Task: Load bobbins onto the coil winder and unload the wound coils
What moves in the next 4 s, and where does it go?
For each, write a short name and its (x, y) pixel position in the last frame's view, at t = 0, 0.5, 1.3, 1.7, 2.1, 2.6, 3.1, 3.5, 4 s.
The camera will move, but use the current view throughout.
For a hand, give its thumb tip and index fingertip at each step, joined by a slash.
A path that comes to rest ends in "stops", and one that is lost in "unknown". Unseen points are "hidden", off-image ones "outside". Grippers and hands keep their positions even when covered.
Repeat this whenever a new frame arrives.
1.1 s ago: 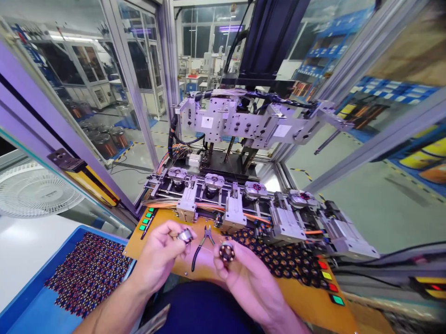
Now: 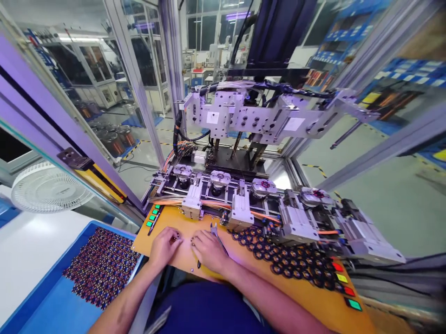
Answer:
wound copper coil: (193, 242) (186, 233) stops
wound copper coil: (264, 185) (264, 185) (265, 180) (271, 180) (182, 217) (173, 242) stops
wound copper coil: (317, 195) (317, 195) (316, 188) (272, 205) (230, 221) (182, 240) stops
empty black bobbin: hidden hidden hidden hidden hidden hidden hidden (265, 249) (222, 257)
left hand: (182, 239)/(178, 240) (196, 218)/(195, 213) (263, 190)/(267, 186) (273, 189)/(274, 184) (183, 227)/(188, 231) (175, 245)/(178, 242) (193, 240)/(192, 230) (177, 245)/(173, 229) (227, 269)/(228, 248)
right hand: (191, 244)/(192, 248) (265, 228)/(255, 223) (313, 195)/(317, 192) unknown

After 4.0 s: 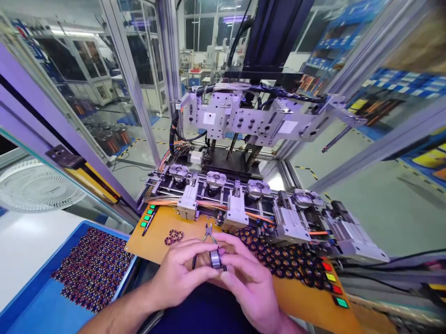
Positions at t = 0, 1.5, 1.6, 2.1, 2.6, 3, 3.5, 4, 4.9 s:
empty black bobbin: (216, 260) (180, 168) stops
empty black bobbin: hidden hidden hidden hidden hidden (277, 262) (227, 261) (208, 238) (218, 175)
left hand: (221, 272)/(222, 251) (176, 239)/(174, 227) (176, 239)/(174, 228) (166, 222)/(165, 210) (183, 178)/(183, 169) (185, 194)/(183, 175) (232, 271)/(235, 252) (206, 243)/(210, 230) (173, 235)/(167, 221)
right hand: (221, 271)/(213, 266) (177, 174)/(178, 171) (180, 174)/(179, 173) (202, 191)/(185, 181) (267, 284)/(256, 270) (275, 270)/(266, 266) (233, 269)/(227, 268) (210, 240)/(204, 243) (219, 177)/(217, 181)

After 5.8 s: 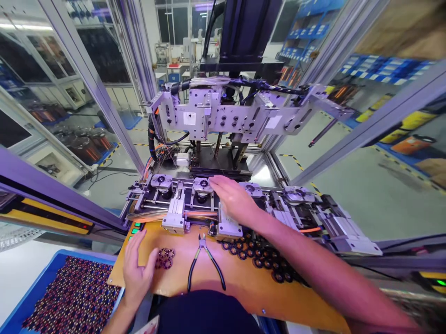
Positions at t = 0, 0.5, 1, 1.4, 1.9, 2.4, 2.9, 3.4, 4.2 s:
empty black bobbin: hidden hidden (247, 254) (223, 281) (222, 254) (250, 183) stops
left hand: (155, 245)/(148, 229) (210, 197)/(211, 184) (212, 216)/(211, 192) (220, 288)/(222, 268) (213, 282)/(210, 253) unknown
right hand: (223, 193)/(208, 186) (261, 304)/(244, 288) (250, 260)/(239, 258) (233, 288)/(228, 290) (232, 249)/(228, 255) (255, 184)/(250, 186) (263, 189)/(249, 187) (265, 197)/(248, 191) (244, 263)/(235, 258)

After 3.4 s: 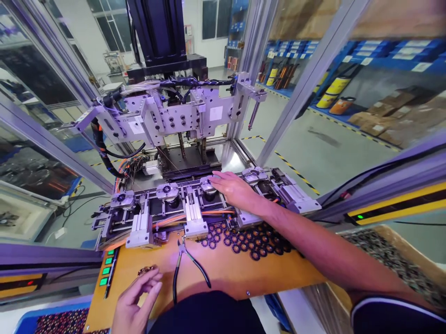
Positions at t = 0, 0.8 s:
left hand: (158, 288)/(159, 273) (182, 297)/(184, 288)
right hand: (224, 189)/(210, 187) (222, 258)/(214, 256)

